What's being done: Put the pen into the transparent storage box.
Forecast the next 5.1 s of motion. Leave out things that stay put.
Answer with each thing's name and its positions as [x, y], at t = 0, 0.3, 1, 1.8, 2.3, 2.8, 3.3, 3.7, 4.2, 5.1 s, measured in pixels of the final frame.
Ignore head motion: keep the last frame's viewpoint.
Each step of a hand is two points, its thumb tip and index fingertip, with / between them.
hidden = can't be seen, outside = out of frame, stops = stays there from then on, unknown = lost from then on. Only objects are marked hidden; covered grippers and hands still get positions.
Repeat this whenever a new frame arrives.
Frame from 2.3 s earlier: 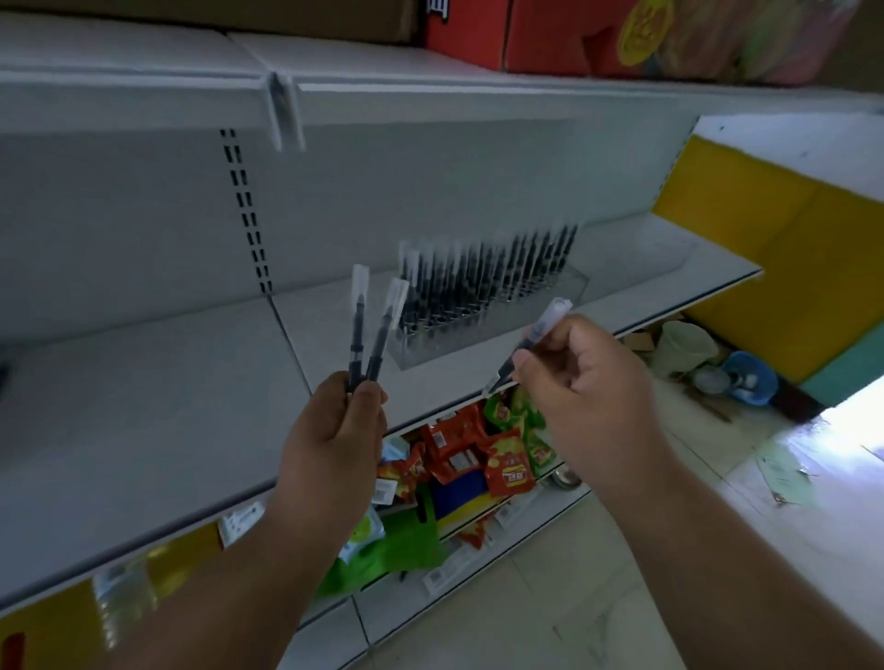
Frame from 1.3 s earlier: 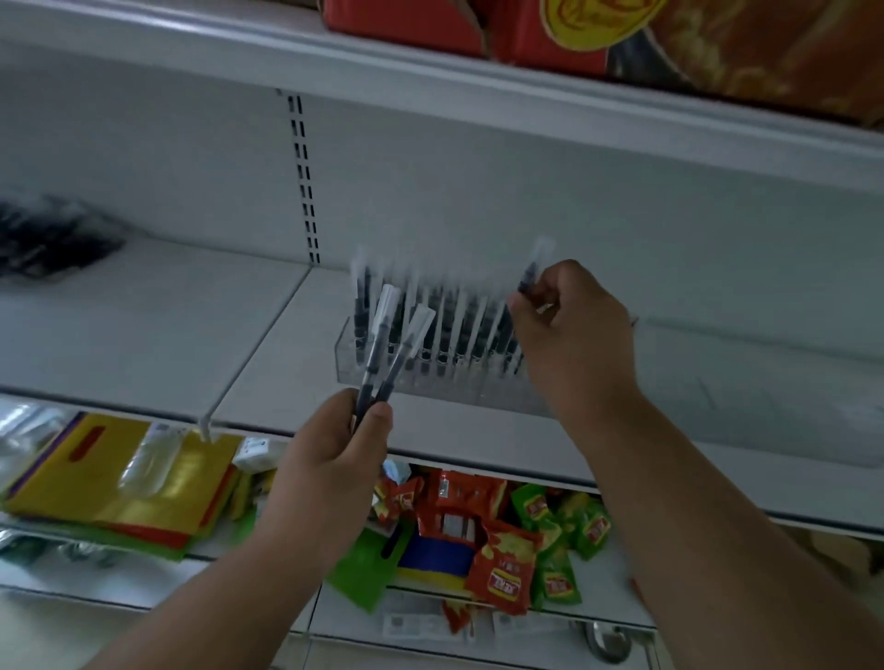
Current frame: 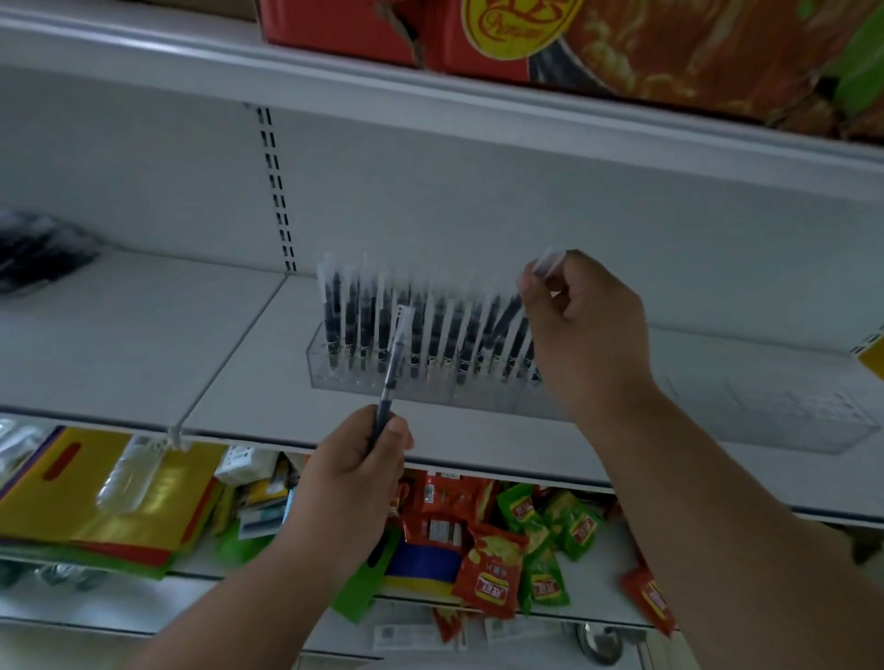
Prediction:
black pen with clear cap: [521, 301] [492, 334] hidden hidden hidden hidden hidden hidden hidden hidden
black pen with clear cap: [392, 369] [365, 371] [547, 325] [513, 345] hidden hidden hidden hidden hidden hidden
left hand: [391, 422]/[404, 455] [368, 423]/[374, 460] [471, 404]/[465, 401] [446, 410]/[444, 368] [433, 419]/[421, 373] [23, 559]/[23, 520] outside outside outside outside
right hand: [530, 270]/[532, 295] [486, 320]/[510, 348] [590, 271]/[586, 301] [508, 330]/[523, 348] [505, 375]/[519, 350] [19, 437]/[53, 362] outside outside outside outside

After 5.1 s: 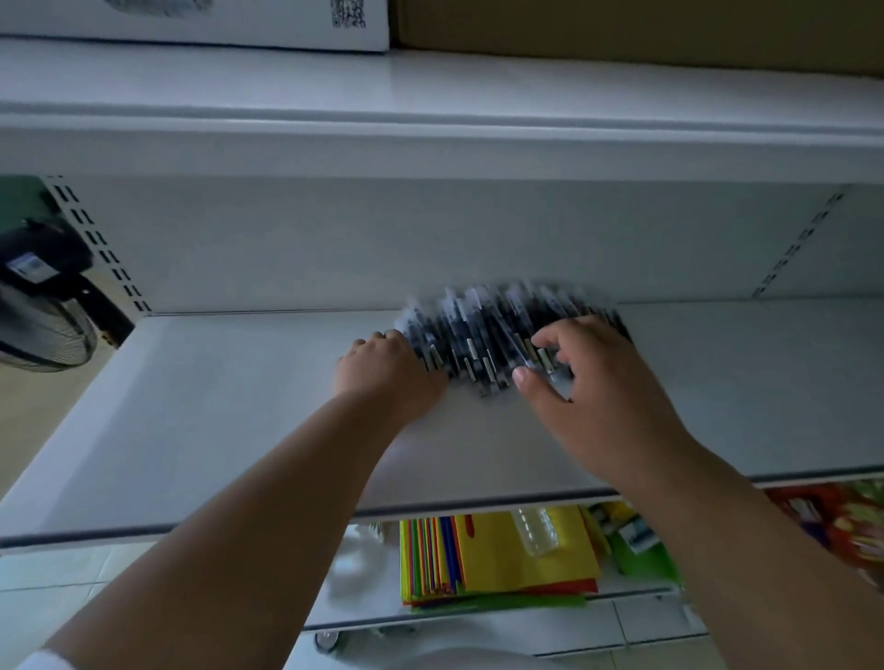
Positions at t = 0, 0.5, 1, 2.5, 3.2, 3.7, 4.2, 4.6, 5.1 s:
black pen with clear cap: hidden hidden [536, 341] outside outside outside outside hidden hidden
black pen with clear cap: hidden [415, 329] [448, 336] outside outside outside outside outside outside
black pen with clear cap: hidden hidden [426, 362] outside outside outside outside outside outside
left hand: [439, 367]/[394, 347] [405, 361]/[397, 381] [431, 399]/[457, 383] outside outside outside outside outside outside
right hand: [520, 369]/[532, 341] [533, 348]/[546, 324] [540, 364]/[547, 343] outside outside outside outside outside outside

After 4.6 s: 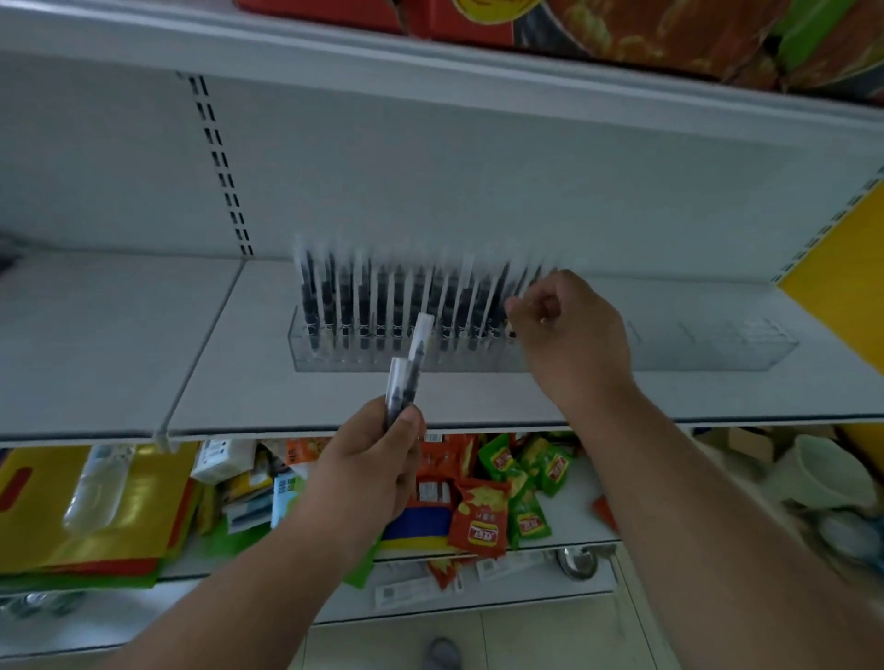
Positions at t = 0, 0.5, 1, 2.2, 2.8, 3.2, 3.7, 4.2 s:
black pen with clear cap: [416, 363] [541, 336] [544, 279] hidden hidden hidden hidden hidden
black pen with clear cap: [396, 391] [460, 370] [472, 354] [551, 338] [555, 301] [552, 305] hidden hidden
left hand: [411, 412]/[412, 441] [468, 386]/[487, 411] [481, 374]/[502, 392] [523, 392]/[518, 388] [479, 382]/[466, 340] [477, 387]/[467, 339] [459, 427]/[442, 405] outside
right hand: [513, 298]/[524, 308] [581, 276]/[577, 311] [558, 247]/[551, 257] [564, 317]/[561, 333] [551, 274]/[563, 278] [543, 302]/[558, 291] [519, 345]/[518, 307] outside

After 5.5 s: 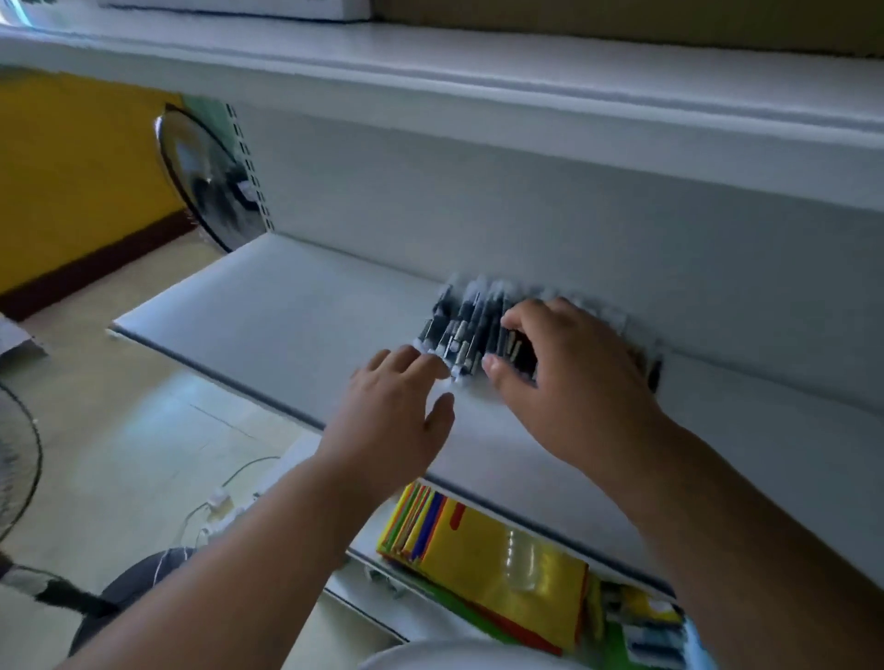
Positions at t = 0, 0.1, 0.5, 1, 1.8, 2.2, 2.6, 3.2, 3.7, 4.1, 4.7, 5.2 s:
black pen with clear cap: hidden hidden hidden hidden [497, 316] [556, 314] [777, 433] hidden hidden hidden outside outside
black pen with clear cap: hidden hidden hidden [436, 296] [404, 287] [431, 300] [548, 365] outside outside outside outside outside
black pen with clear cap: hidden hidden hidden [428, 290] [387, 285] [413, 300] [532, 358] outside outside outside outside outside
left hand: [446, 392]/[443, 376] [431, 362]/[430, 349] [429, 320]/[416, 315] [420, 320]/[405, 323] [368, 331]/[386, 323] [393, 356]/[410, 347] [507, 408]/[537, 406] outside outside outside outside outside
right hand: [487, 357]/[504, 328] [469, 339]/[488, 312] [449, 333]/[478, 321] [476, 332]/[505, 315] [508, 350]/[522, 347] [504, 363]/[500, 350] [666, 476]/[675, 475] unknown

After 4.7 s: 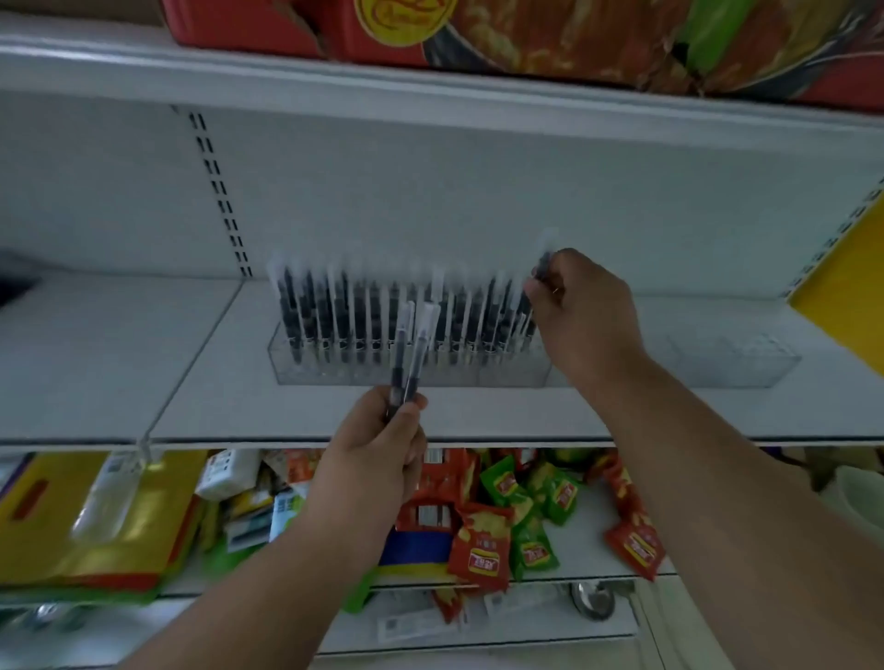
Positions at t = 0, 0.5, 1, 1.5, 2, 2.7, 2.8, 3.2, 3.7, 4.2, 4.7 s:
black pen with clear cap: [532, 293] [527, 308] [529, 313] hidden hidden hidden hidden hidden hidden hidden hidden
black pen with clear cap: [420, 354] [427, 362] [452, 352] [508, 349] [558, 299] hidden hidden hidden hidden hidden hidden
black pen with clear cap: [401, 354] [407, 361] [434, 351] [463, 348] [430, 345] [439, 337] [436, 336] [341, 296] [272, 306] [267, 318] hidden
left hand: [402, 407]/[422, 409] [410, 416]/[431, 419] [436, 405]/[458, 406] [458, 402]/[478, 408] [431, 394]/[452, 398] [437, 379]/[451, 388] [430, 381]/[442, 398] [303, 385]/[301, 371] [248, 396]/[279, 350] [230, 391]/[266, 346] [139, 465]/[156, 445]
right hand: [533, 278]/[540, 284] [523, 306]/[538, 324] [525, 320]/[540, 337] [531, 308]/[528, 329] [570, 272]/[582, 292] [464, 320]/[469, 333] [440, 320]/[445, 341] [355, 268]/[361, 285] [277, 294]/[290, 306] [258, 313]/[286, 299] [167, 377]/[193, 345]

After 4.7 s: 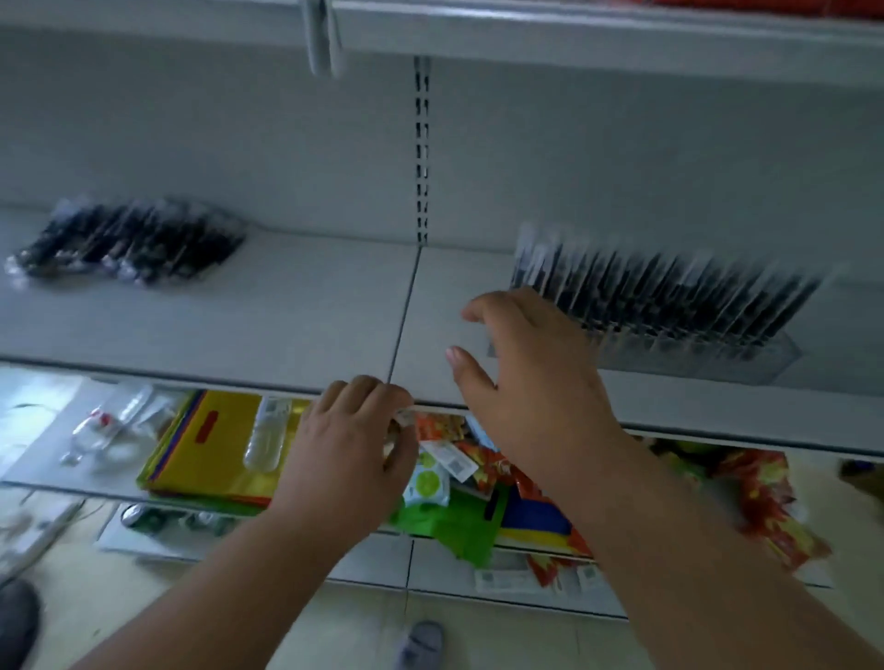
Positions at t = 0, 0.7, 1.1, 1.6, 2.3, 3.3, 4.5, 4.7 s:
pair of black pens with clear caps: hidden hidden hidden hidden [19, 222] outside outside [70, 265]
black pen with clear cap: hidden hidden hidden hidden hidden hidden [1, 217] [48, 272]
left hand: [407, 426]/[405, 408] [7, 443]/[30, 417] outside/[7, 341] outside [20, 242]/[21, 246] outside outside [53, 314]/[60, 318]
right hand: [457, 350]/[469, 319] outside/[43, 309] outside outside outside/[18, 204] [31, 245]/[45, 253] outside [45, 293]/[35, 293]

